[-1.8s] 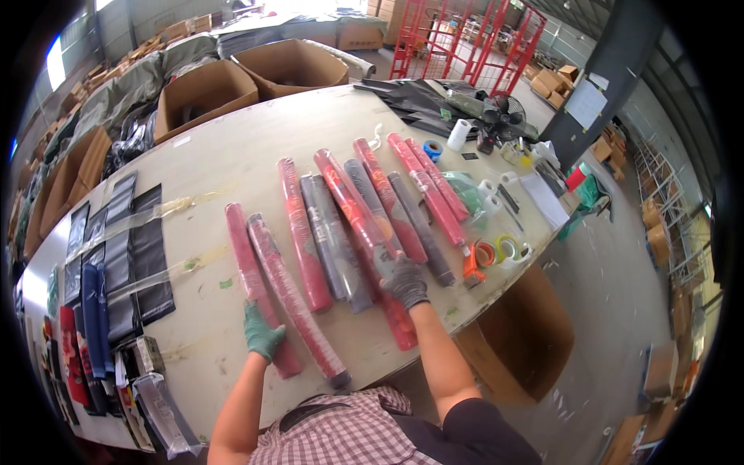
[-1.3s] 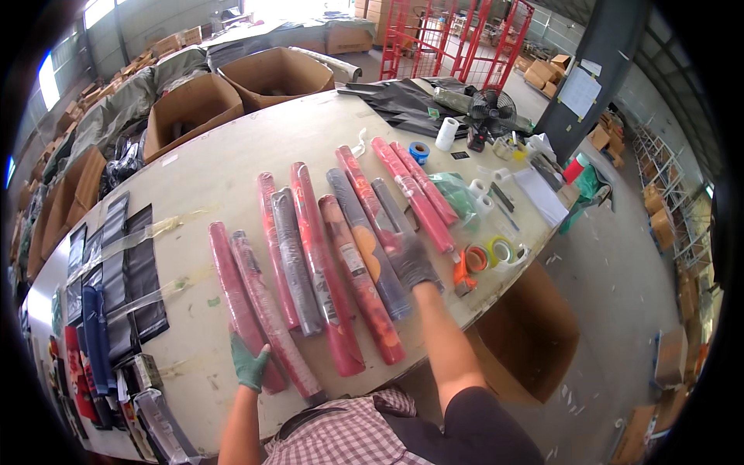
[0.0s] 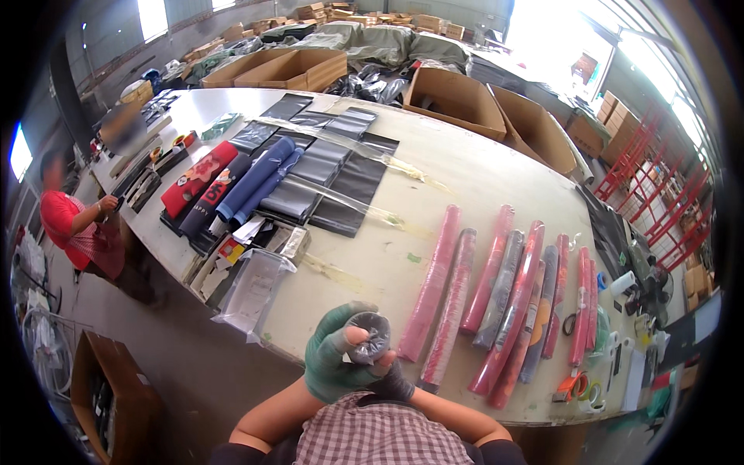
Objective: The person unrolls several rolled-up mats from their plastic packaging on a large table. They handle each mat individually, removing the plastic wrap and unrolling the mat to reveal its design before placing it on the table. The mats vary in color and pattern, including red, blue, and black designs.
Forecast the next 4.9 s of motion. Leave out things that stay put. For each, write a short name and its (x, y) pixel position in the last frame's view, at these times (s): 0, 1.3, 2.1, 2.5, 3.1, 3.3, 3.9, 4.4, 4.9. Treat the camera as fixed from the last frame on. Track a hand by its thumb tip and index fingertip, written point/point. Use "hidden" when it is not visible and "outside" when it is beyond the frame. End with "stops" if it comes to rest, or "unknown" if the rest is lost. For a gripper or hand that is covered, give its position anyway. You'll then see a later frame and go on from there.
dark purple mat with gold lettering: (369, 339) (420, 362) (403, 384) (408, 342) (392, 347) (401, 380) (416, 345) (443, 320) (400, 296)
left hand: (391, 356)/(367, 332) (409, 404)/(419, 393) (382, 424)/(383, 412) (389, 376)/(395, 366) (409, 356)/(388, 324) (399, 404)/(392, 364) (396, 333)/(425, 329) (388, 376)/(387, 374) (316, 394)/(318, 391)
right hand: (347, 368)/(351, 340) (431, 404)/(421, 377) (453, 428)/(454, 409) (396, 378)/(434, 344) (387, 370)/(391, 349) (406, 386)/(412, 367) (415, 323)/(419, 311) (465, 302)/(482, 289) (413, 260)/(412, 262)

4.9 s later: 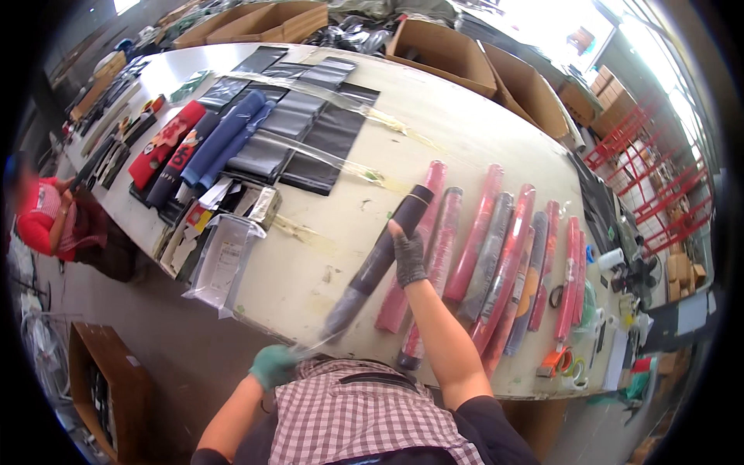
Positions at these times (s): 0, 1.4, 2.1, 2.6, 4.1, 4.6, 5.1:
dark purple mat with gold lettering: (378, 263) (325, 282) (326, 278) (326, 273) (330, 267) (327, 253) (256, 148)
left hand: (295, 368)/(297, 365) (319, 297)/(316, 279) (324, 267)/(316, 263) (319, 267)/(317, 261) (248, 381)/(241, 376) (336, 301)/(315, 249) (269, 179)/(248, 153)
right hand: (392, 223)/(391, 223) (356, 278)/(348, 255) (345, 264)/(340, 252) (345, 265)/(341, 252) (556, 306)/(555, 300) (566, 300)/(574, 304) (551, 325)/(542, 308)

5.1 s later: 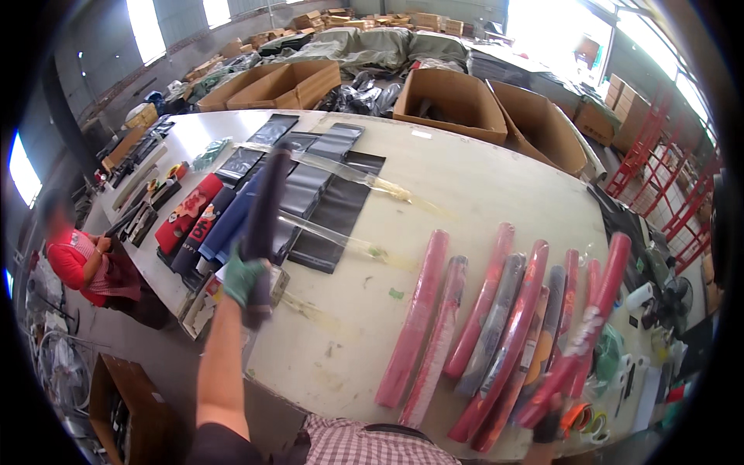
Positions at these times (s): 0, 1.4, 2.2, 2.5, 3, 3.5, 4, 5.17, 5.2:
red mat with white Chinese lettering: (585, 332) (322, 390) (357, 391) (344, 401) (331, 398) (307, 409) (310, 449) (412, 376) (414, 370)
pink wrapped mat roll: (416, 320) (447, 316) (454, 329) stops
pink and white wrapped mat roll with dark end: (439, 342) (459, 347) (449, 396) stops
left hand: (268, 264)/(251, 237) (319, 395)/(288, 371) (373, 414)/(353, 399) (365, 425)/(340, 406) (324, 415)/(312, 392) (298, 433)/(295, 413) (291, 458)/(287, 450) (366, 399)/(355, 396) (367, 395)/(356, 393)
right hand: (554, 396)/(549, 376) (424, 335)/(433, 317) (374, 408)/(380, 382) (361, 417)/(358, 398) (341, 420)/(337, 412) (324, 423)/(311, 412) outside/(315, 438) (390, 384)/(418, 343) (404, 362)/(427, 335)

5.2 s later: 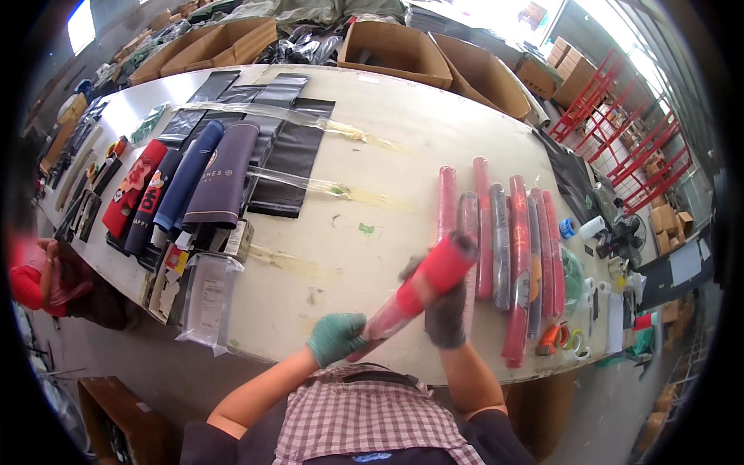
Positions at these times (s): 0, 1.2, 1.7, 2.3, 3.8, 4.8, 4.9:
red mat with white Chinese lettering: (416, 294) (328, 283) (342, 300) (341, 301) (370, 309) (358, 286) (352, 276)
left hand: (369, 333)/(356, 334) (323, 318)/(315, 294) (330, 325)/(328, 297) (332, 325)/(326, 294) (348, 348)/(341, 315) (343, 272)/(329, 257) (359, 279)/(339, 253)
right hand: (416, 280)/(429, 252) (368, 264)/(379, 252) (340, 310)/(343, 284) (346, 310)/(345, 300) (366, 318)/(370, 312) (613, 353)/(603, 342) (620, 359)/(613, 348)

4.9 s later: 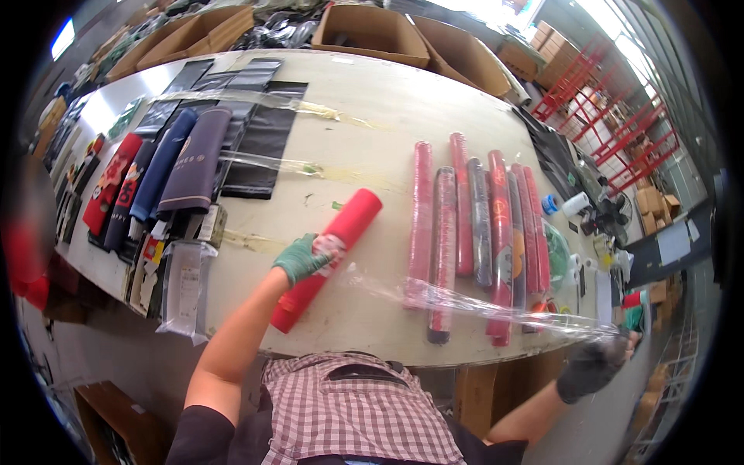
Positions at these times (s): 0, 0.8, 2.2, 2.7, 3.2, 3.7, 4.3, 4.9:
red mat with white Chinese lettering: (327, 256) (313, 223) (343, 127) (311, 88) (344, 217) (333, 222) (325, 226) (324, 246)
left hand: (333, 259)/(313, 233) (295, 227)/(297, 227) (321, 249)/(297, 215) (180, 210)/(215, 168) (273, 268)/(276, 261) (295, 318)/(300, 284) (289, 317)/(282, 304) (286, 330)/(295, 313)
right hand: (612, 334)/(603, 323) (420, 338)/(408, 330) (429, 52)/(409, 51) outside (357, 223)/(347, 209) (350, 240)/(351, 217) (395, 264)/(404, 254) (415, 222)/(403, 224)

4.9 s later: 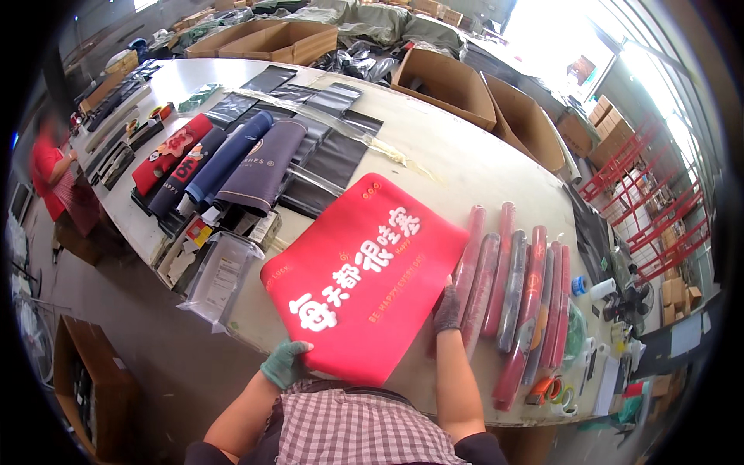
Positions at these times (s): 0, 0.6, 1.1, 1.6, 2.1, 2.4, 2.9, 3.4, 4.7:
red mat with white Chinese lettering: (363, 279) (346, 263) (208, 130) (212, 153) stops
pink wrapped mat roll: (467, 267) (467, 267) (467, 267) (467, 267) (467, 267) (467, 267) (471, 289) (485, 300) outside
left hand: (311, 346)/(322, 333) (205, 302)/(226, 263) (135, 184)/(134, 170) (88, 264)/(95, 252) outside outside outside (451, 317)/(500, 271) (445, 449)/(489, 422)
right hand: (453, 277)/(442, 276) (464, 157)/(453, 150) (294, 72)/(288, 73) (483, 317)/(481, 312) (485, 354)/(486, 346) (456, 355)/(470, 345) (433, 341)/(426, 333) (436, 310)/(470, 248) (478, 438)/(482, 417)

